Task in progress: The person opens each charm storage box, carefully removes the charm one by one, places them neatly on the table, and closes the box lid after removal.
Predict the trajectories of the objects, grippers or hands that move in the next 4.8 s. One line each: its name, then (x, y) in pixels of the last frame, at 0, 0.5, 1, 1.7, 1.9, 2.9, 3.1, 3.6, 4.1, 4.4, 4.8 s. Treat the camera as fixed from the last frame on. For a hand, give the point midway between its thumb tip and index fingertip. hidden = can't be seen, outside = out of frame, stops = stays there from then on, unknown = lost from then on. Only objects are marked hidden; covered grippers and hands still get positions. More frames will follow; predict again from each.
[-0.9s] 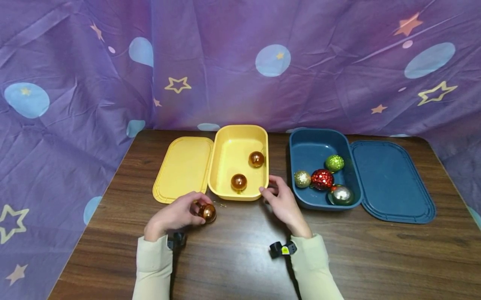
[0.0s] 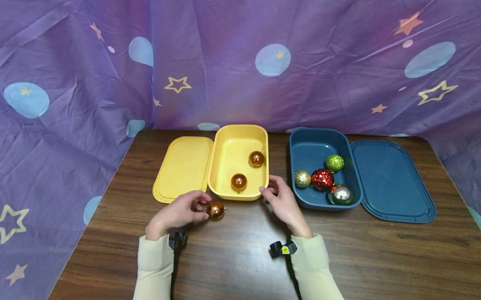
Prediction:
shiny copper bauble: (239, 182) (239, 182) (239, 182) (239, 182) (239, 183) (240, 183) (239, 183) (237, 175) (228, 175) (227, 179) (230, 190)
left hand: (217, 208) (214, 201) (214, 186) (248, 175) (250, 176) (250, 181) (249, 181) (248, 174) (239, 177) (239, 180) (242, 193)

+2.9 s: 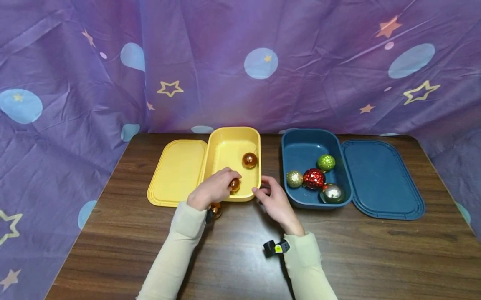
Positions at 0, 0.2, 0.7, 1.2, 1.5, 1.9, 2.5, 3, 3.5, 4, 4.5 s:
shiny copper bauble: (233, 184) (232, 184) (230, 176) (221, 176) (220, 180) (222, 191) (226, 210) (231, 217) (236, 221) (237, 218) (237, 216)
left hand: (243, 182) (242, 181) (241, 175) (232, 178) (231, 181) (234, 193) (235, 211) (241, 217) (246, 219) (247, 217) (247, 213)

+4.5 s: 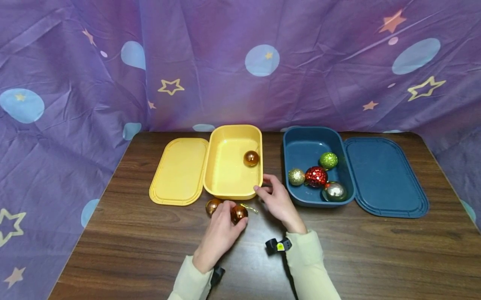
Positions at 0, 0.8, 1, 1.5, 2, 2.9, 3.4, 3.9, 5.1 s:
shiny copper bauble: (251, 158) (251, 158) (251, 158) (251, 158) (251, 158) (254, 159) (253, 165) (251, 167) (218, 173)
left hand: (249, 211) (248, 208) (247, 208) (238, 186) (251, 160) (260, 157) (259, 163) (259, 166) (226, 174)

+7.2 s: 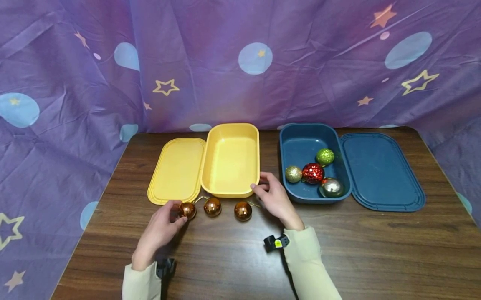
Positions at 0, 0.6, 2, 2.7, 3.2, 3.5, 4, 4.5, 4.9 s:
shiny copper bauble: (187, 211) (187, 210) (198, 209) stops
left hand: (192, 209) (191, 209) (192, 205) (217, 188) (286, 176) (305, 170) (305, 171) stops
right hand: (261, 179) (261, 179) (260, 179) (304, 168) (372, 169) (368, 174) (358, 174) (352, 175) (352, 176)

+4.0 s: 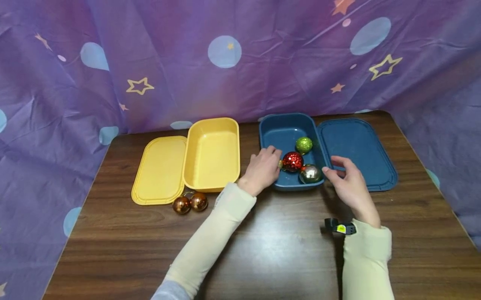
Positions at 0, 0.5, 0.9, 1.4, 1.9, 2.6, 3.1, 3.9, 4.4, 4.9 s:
gold glitter bauble: (276, 165) (277, 165) (278, 165) (280, 165) (265, 151) (257, 157) (252, 167) (257, 195) (259, 200) (260, 201)
left hand: (284, 161) (283, 164) (284, 164) (287, 162) (272, 148) (266, 159) (260, 169) (265, 194) (268, 199) (268, 200)
right hand: (333, 160) (328, 161) (328, 162) (327, 162) (326, 164) stops

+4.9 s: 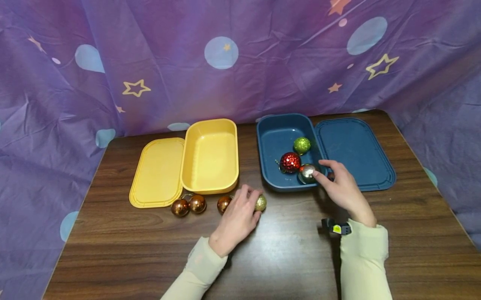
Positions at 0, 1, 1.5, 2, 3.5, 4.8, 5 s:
left hand: (266, 201) (264, 200) (267, 196) (273, 182) (300, 159) (296, 166) (294, 165)

